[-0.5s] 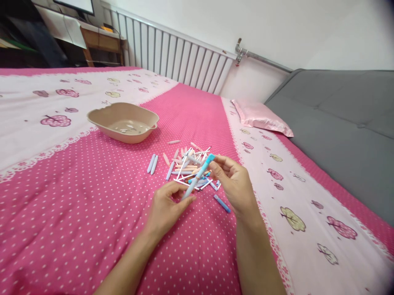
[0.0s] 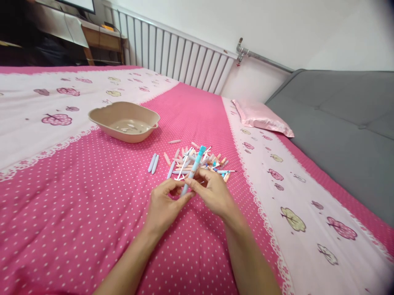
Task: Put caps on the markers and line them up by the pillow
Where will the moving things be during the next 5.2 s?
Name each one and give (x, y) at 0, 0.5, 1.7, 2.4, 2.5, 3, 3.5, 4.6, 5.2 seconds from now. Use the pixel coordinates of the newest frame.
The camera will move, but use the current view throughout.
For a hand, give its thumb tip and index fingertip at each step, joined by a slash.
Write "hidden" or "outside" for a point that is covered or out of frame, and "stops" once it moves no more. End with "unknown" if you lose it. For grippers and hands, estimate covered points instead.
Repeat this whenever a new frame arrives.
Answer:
pale blue marker with turquoise top: (194, 170) (191, 164) (215, 146) (248, 159) (247, 158) (244, 157) (244, 157) (248, 157) (248, 157)
pile of pastel marker parts: (196, 164) (196, 164) (196, 164) (196, 164) (196, 164) (196, 164) (196, 164) (196, 164) (217, 161)
left hand: (192, 191)/(189, 188) (190, 188)/(191, 184) (188, 190)/(189, 187) (190, 196)/(193, 194) (190, 196)/(193, 195) (190, 196)/(192, 196) (190, 197)/(192, 196) (191, 188)/(192, 187) (199, 158)/(189, 148)
right hand: (186, 179)/(185, 181) (187, 180)/(185, 176) (212, 164)/(214, 166) (251, 169)/(255, 171) (250, 168)/(255, 170) (249, 166)/(253, 168) (248, 163)/(252, 166) (232, 173)/(230, 166) (222, 167)/(219, 163)

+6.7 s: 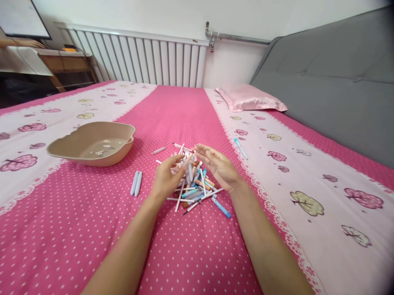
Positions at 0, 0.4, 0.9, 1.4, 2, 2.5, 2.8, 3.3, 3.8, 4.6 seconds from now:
turquoise marker barrel: hidden (207, 177) (209, 172) (213, 160) (217, 168) stops
pale blue marker cap: hidden hidden hidden hidden (191, 170) (189, 163) (190, 159) (184, 159) (186, 159) (193, 163)
thin white marker refill: hidden hidden hidden hidden hidden hidden (214, 164) (219, 156) (224, 139) (221, 137)
left hand: (186, 166)/(184, 156) (173, 166)/(171, 161) (176, 164)/(174, 159) (179, 164)/(178, 161) (194, 173)/(191, 170) (183, 168)/(186, 165) (183, 165)/(185, 162) (182, 163)/(183, 159) (183, 163)/(184, 160) (189, 169)/(191, 164)
right hand: (205, 151)/(199, 146) (214, 168)/(213, 165) (213, 168)/(210, 168) (220, 161)/(216, 160) (214, 178)/(212, 174) (222, 185)/(217, 187) (221, 170)/(218, 174) (219, 155)/(214, 142) (219, 142)/(213, 141) (222, 144)/(239, 111)

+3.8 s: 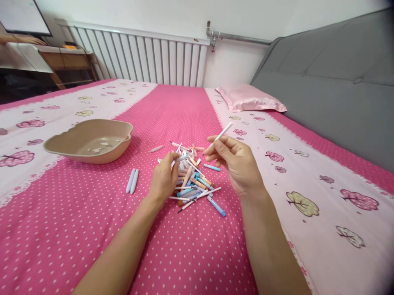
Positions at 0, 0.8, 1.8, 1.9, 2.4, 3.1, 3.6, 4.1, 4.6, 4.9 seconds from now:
pale blue marker cap: (182, 158) (189, 161) (191, 158) (190, 158) (187, 158) (178, 154) (177, 154) (178, 154) (183, 156) (190, 161)
thin white marker refill: (218, 138) (213, 136) (193, 147) (191, 146) (187, 145) (177, 142) (177, 141) (177, 142) (183, 145) (193, 151)
blue marker barrel: (217, 206) (217, 206) (217, 206) (217, 206) (217, 206) (218, 207) (212, 178) (210, 179) (208, 158) (213, 146)
left hand: (178, 162)/(180, 158) (185, 167)/(187, 163) (190, 169)/(191, 162) (190, 169)/(190, 160) (192, 167)/(190, 161) (183, 162)/(179, 157) (183, 162)/(179, 158) (183, 162)/(179, 158) (187, 166)/(183, 161) (190, 169)/(190, 165)
right hand: (213, 141)/(207, 139) (215, 143)/(231, 110) (199, 150)/(190, 137) (198, 152)/(188, 138) (202, 156)/(192, 133) (211, 207)/(207, 195) (211, 170)/(209, 167) (210, 174)/(208, 171) (212, 162)/(209, 160) (214, 149)/(215, 143)

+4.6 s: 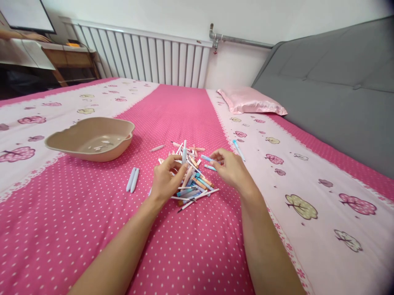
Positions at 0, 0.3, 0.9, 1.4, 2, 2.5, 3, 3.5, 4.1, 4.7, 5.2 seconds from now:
pale blue marker cap: (184, 157) (191, 161) (193, 164) (194, 166) (195, 167) stops
thin white marker refill: (185, 145) (194, 151) (200, 156) hidden hidden hidden hidden hidden hidden hidden hidden
blue marker barrel: (209, 159) (214, 147) (217, 149) (211, 152) (210, 152) (210, 151) (209, 151) (206, 149) stops
left hand: (188, 166)/(184, 161) (191, 169)/(190, 165) (192, 171)/(194, 165) (193, 172)/(194, 165) (194, 173)/(195, 166) (194, 173)/(195, 166) (194, 174)/(195, 167) (195, 174)/(197, 168) (195, 173)/(198, 171) (197, 175)/(198, 170) (197, 175)/(198, 170)
right hand: (213, 163)/(210, 160) (216, 150)/(216, 144) (218, 151)/(222, 141) (216, 152)/(217, 141) (215, 150)/(216, 142) (214, 150)/(215, 142) (209, 152)/(210, 144) (201, 154)/(205, 147) (200, 156)/(202, 147) (197, 157)/(202, 149) (195, 161)/(202, 142)

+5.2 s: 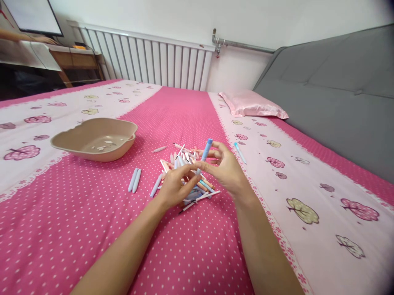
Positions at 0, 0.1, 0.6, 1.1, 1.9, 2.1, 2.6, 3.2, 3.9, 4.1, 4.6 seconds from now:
pale blue marker cap: (199, 170) (199, 168) (199, 169) (199, 167) (198, 170) (198, 167) (198, 167) (196, 169) (192, 179) (192, 179) (193, 183)
left hand: (199, 177)/(200, 172) (200, 176)/(200, 172) (199, 177)/(200, 172) (199, 176)/(200, 171) (200, 177)/(200, 172) (198, 174)/(201, 170) (199, 175)/(202, 172) (204, 176)/(197, 178) (200, 171)/(207, 179) stops
right hand: (197, 163)/(204, 144) (199, 161)/(202, 141) (199, 159)/(202, 147) (199, 161)/(201, 143) (196, 160)/(203, 147) (200, 159)/(199, 144) (199, 160)/(200, 148) (194, 161)/(198, 150) (194, 163)/(196, 152) (191, 165)/(193, 153) (197, 158)/(197, 148)

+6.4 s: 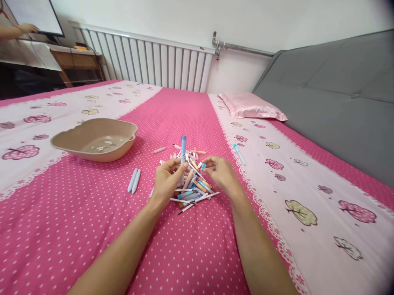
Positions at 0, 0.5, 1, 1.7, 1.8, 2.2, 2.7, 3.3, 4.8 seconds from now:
pale blue marker cap: (182, 171) (191, 172) (194, 173) (194, 173) (194, 173) (195, 173) (180, 170) (182, 172) (193, 173)
blue marker barrel: (183, 147) (198, 156) (204, 159) (204, 159) (203, 159) (205, 160) (184, 147) (186, 149) (203, 158)
small turquoise end cap: (204, 166) (220, 145) (217, 145) (212, 148) (211, 149) (217, 145) (205, 175) hidden hidden
left hand: (190, 163)/(188, 164) (198, 172)/(197, 171) (201, 175)/(199, 173) (201, 175)/(200, 173) (201, 175)/(199, 173) (201, 176)/(200, 175) (189, 163)/(187, 163) (191, 165)/(188, 164) (198, 175)/(198, 173)
right hand: (204, 170)/(201, 164) (219, 148)/(220, 140) (217, 149)/(217, 140) (216, 151)/(211, 140) (216, 152)/(209, 141) (219, 146)/(218, 139) (210, 171)/(206, 169) (200, 175)/(195, 173) (210, 149)/(211, 140)

